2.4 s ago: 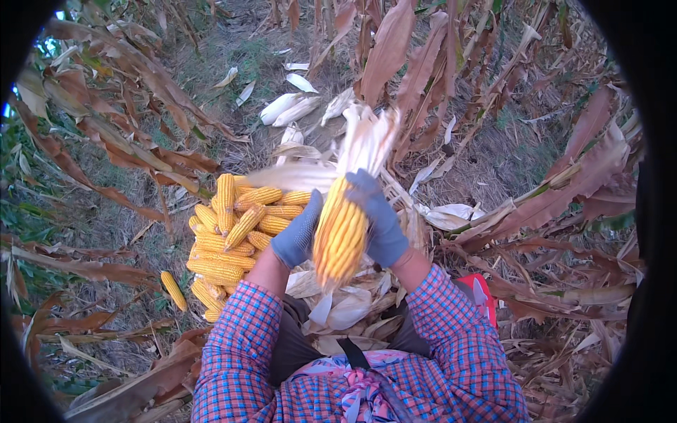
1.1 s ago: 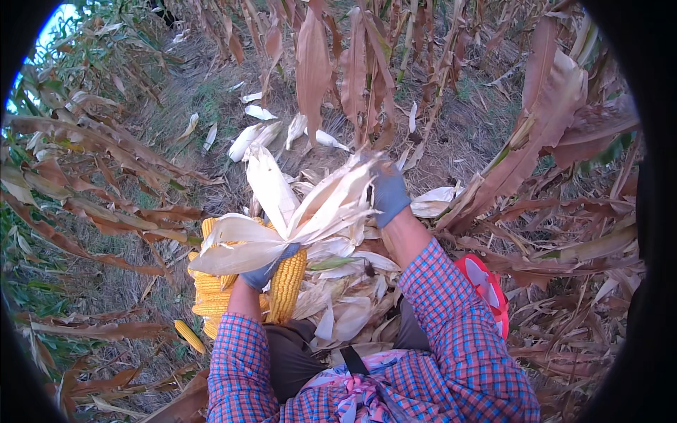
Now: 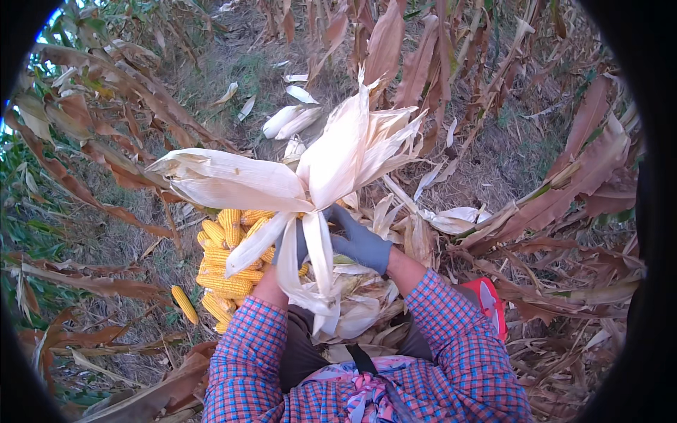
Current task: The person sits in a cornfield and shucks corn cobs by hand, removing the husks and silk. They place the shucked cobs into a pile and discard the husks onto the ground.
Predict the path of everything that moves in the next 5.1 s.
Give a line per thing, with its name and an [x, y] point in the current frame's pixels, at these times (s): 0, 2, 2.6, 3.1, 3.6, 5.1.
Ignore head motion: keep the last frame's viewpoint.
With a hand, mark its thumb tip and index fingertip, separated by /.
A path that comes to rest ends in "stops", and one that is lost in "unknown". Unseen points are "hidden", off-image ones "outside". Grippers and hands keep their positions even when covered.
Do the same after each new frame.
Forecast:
bundle of pale corn husks: [323, 169] [374, 159] [363, 146] [361, 157] [317, 216] [422, 151]
left hand: [332, 204]/[327, 191] [370, 245]/[360, 205] [358, 231]/[342, 200] [361, 243]/[357, 214] [357, 256]/[360, 233] [375, 248]/[374, 213]
right hand: [326, 240]/[328, 209] [385, 160]/[381, 192] [382, 171]/[376, 164] [355, 216]/[355, 189] [332, 246]/[327, 211] [439, 142]/[434, 181]

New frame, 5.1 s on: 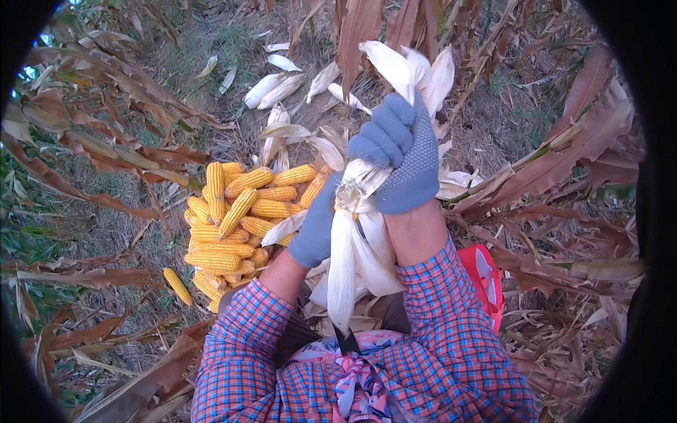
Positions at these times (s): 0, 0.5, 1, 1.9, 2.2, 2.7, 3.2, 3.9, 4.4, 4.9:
large yellow corn cob: hidden hidden hidden [328, 255] [333, 244] [337, 232] [350, 201] [271, 217] [299, 236] [277, 247]
bundle of pale corn husks: [405, 100] [375, 111] [372, 112] [378, 121] [387, 120] [411, 95] [437, 100] [509, 213] [503, 312] [480, 254]
left hand: [360, 212]/[357, 174] [328, 191]/[308, 154] [341, 215]/[328, 171] [332, 239]/[356, 221] [345, 234]/[356, 209] [341, 237]/[358, 186] [368, 221]/[344, 177] [274, 175]/[274, 169] [307, 197]/[309, 189] [249, 186]/[279, 185]
right hand: [424, 92]/[421, 133] [354, 146]/[346, 144] [339, 153]/[330, 144] [363, 151]/[344, 162] [371, 148]/[351, 158] [391, 112]/[382, 119] [406, 117]/[395, 131] [479, 249]/[467, 249] [490, 345]/[499, 330] [463, 288]/[466, 272]

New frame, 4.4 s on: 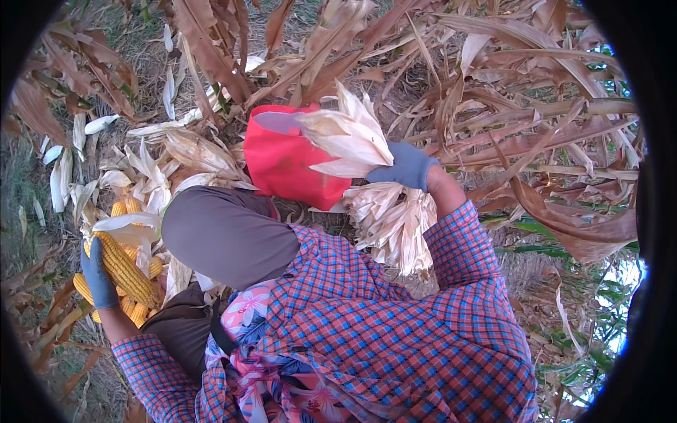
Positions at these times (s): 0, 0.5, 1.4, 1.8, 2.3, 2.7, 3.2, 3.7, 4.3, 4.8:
large yellow corn cob: [123, 269] [117, 293] [131, 256] [146, 257] [161, 277] [111, 282] [114, 353] [111, 322] [107, 335] [136, 333]
bundle of pale corn husks: [349, 137] [243, 121] [112, 165] [123, 139] [102, 191] [171, 67] [137, 155] [103, 196] [94, 198] [95, 195]
left hand: [94, 241]/[97, 232] [66, 280]/[80, 255] [140, 257]/[115, 237] [148, 252]/[128, 223] [156, 304]/[137, 243] [85, 268]/[84, 255] [86, 371]/[90, 361] [80, 345]/[84, 327] [86, 365]/[90, 349] [122, 344]/[125, 347]
right hand: [370, 178]/[370, 154] [253, 167]/[254, 147] [114, 211]/[113, 211] [125, 189]/[120, 198] [106, 163]/[111, 177] [180, 108]/[184, 89] [157, 179]/[160, 166] [118, 233]/[128, 232] [115, 216]/[119, 202] [116, 216]/[113, 197]

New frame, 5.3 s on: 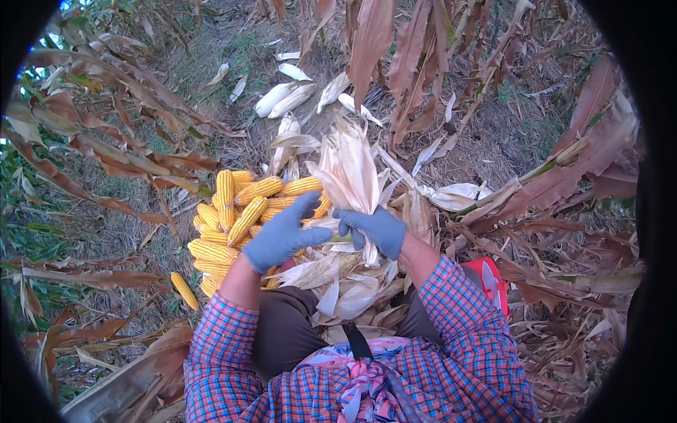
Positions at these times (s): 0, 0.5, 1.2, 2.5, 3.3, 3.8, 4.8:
bundle of pale corn husks: [350, 177] [312, 183] [358, 162] [203, 159] [136, 210] [143, 200] [153, 194]
orange-yellow corn cob: [325, 198] [325, 198] [325, 198] [325, 198] [329, 198] [319, 165] [258, 159]
loose dry husk leaves: [339, 163] [339, 163] hidden [360, 178] [401, 201] hidden hidden
left hand: [324, 230]/[317, 198] [329, 199]/[332, 190] [317, 222]/[310, 198] [226, 174]/[226, 173] [155, 214]/[159, 207] [170, 201]/[175, 196] [189, 189]/[192, 193]
right hand: [341, 218]/[338, 218] [329, 241]/[332, 218] [366, 211]/[375, 203] [369, 183]/[374, 177] [327, 204]/[322, 201] [311, 156]/[321, 156] [295, 136]/[291, 132]

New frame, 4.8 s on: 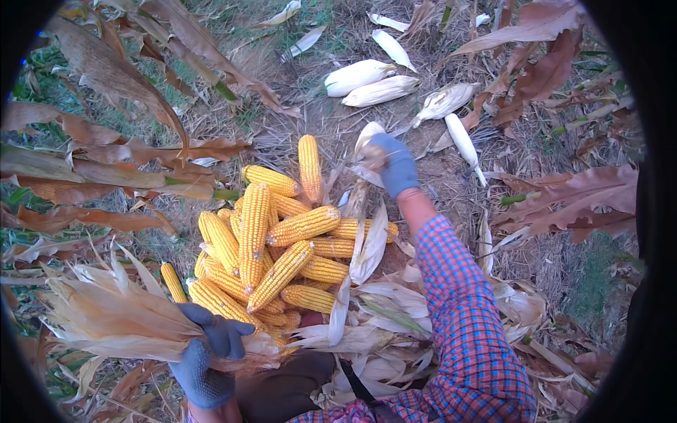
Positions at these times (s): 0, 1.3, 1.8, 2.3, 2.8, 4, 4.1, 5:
bundle of pale corn husks: [127, 317] [357, 223] [393, 282] stops
large corn ear in white husk: [367, 153] [490, 308] [485, 308] [466, 341] [481, 326] [407, 325] [417, 331] [508, 240]
left hand: [202, 340]/[204, 316] [356, 243]/[327, 227] [339, 216]/[330, 210] [453, 350]/[441, 318] [457, 332]/[445, 308] [388, 297]/[378, 257] [396, 305]/[393, 263] [441, 365]/[445, 333]
right hand: [378, 157]/[373, 148] [508, 273]/[507, 251] [505, 268]/[501, 246] [498, 288]/[483, 267] [515, 281]/[517, 261] [498, 354]/[508, 298] [443, 367]/[464, 303] [465, 315]/[486, 272]

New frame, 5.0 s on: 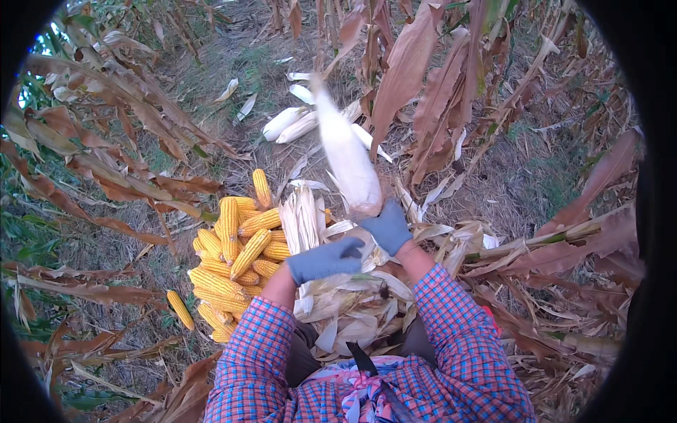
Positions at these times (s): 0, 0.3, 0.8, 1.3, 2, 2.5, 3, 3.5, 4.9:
large corn ear in white husk: [348, 157] [291, 194] [404, 281] [286, 209] [288, 210] [302, 220] [234, 228] [287, 200] [323, 229]
left hand: [353, 255]/[355, 240] [298, 195]/[293, 183] [391, 270]/[391, 238] [264, 186]/[281, 183] [265, 187]/[279, 185] [278, 190]/[289, 190] [204, 209]/[237, 203] [279, 222]/[284, 205] [328, 234]/[325, 215]
right hand: [354, 216]/[366, 191] [329, 252]/[338, 211] [336, 254]/[331, 236] [329, 265]/[334, 244] [340, 277]/[333, 260] [341, 295]/[339, 282] [364, 251]/[368, 222] [302, 260]/[317, 225] [330, 222]/[319, 222]

